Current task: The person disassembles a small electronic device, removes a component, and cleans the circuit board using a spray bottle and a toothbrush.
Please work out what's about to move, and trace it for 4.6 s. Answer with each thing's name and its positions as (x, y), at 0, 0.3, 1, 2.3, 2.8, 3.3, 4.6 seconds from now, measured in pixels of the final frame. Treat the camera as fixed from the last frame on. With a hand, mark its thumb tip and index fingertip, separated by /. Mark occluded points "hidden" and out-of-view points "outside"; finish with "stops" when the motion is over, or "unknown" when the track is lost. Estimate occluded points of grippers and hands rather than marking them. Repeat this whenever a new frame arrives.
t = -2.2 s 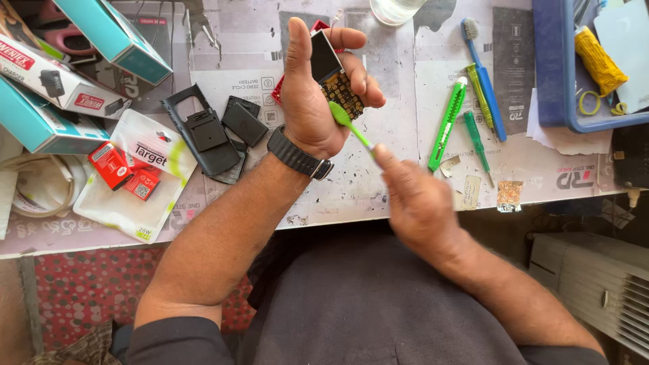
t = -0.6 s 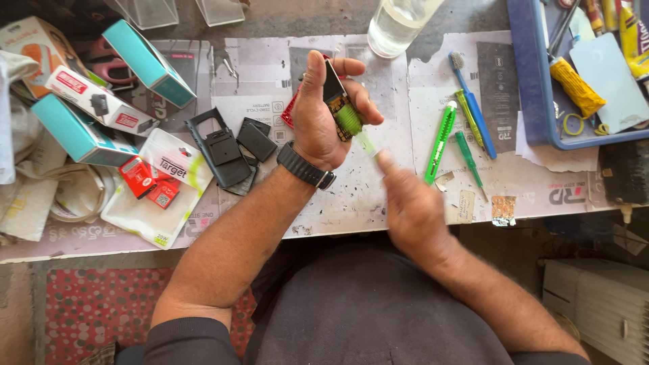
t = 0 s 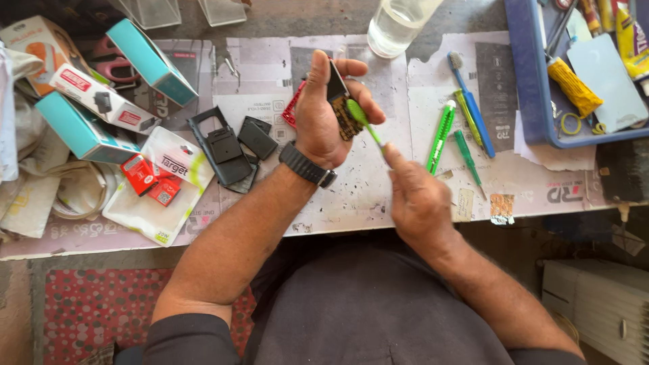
green toothbrush: (379, 143) (378, 145) (375, 150) (377, 142) (363, 161) (383, 150) (368, 148)
left hand: (310, 58)/(358, 69) (311, 57)/(359, 70) (303, 59)/(365, 69) (293, 53)/(358, 60) (292, 56)/(357, 60) (296, 51)/(356, 59) (303, 56)/(365, 62)

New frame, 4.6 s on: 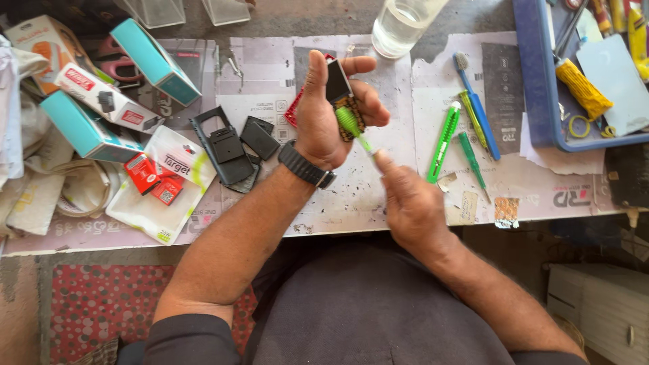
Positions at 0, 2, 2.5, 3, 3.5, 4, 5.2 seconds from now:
phone circuit board with screen: (343, 98) hidden hidden hidden (364, 99) (362, 100) (359, 98)
green toothbrush: (370, 150) (407, 172) (403, 161) (399, 149) (395, 136) (386, 146) (380, 149)
right hand: (387, 172)/(384, 146) (400, 177)/(396, 154) (395, 185)/(390, 161) (380, 175)/(373, 152) (404, 161)/(402, 135) (399, 166)/(398, 140) (398, 170)/(393, 147)

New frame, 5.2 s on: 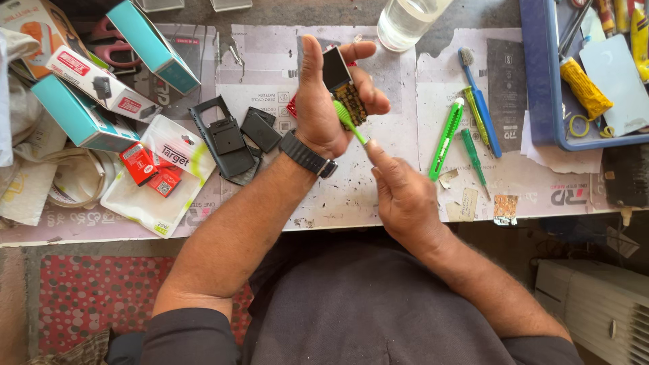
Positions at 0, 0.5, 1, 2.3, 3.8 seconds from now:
phone circuit board with screen: (343, 87) (344, 88) (346, 90) (340, 88) (320, 70)
green toothbrush: (365, 143) (372, 142) (381, 137) (366, 141) (409, 123)
left hand: (299, 42)/(372, 49) (300, 45)/(370, 51) (303, 45)/(370, 51) (303, 44)/(368, 52) (276, 27)/(338, 34)
right hand: (384, 166)/(379, 141) (391, 163)/(386, 137) (391, 159)/(387, 131) (382, 163)/(378, 135) (421, 142)/(423, 118)

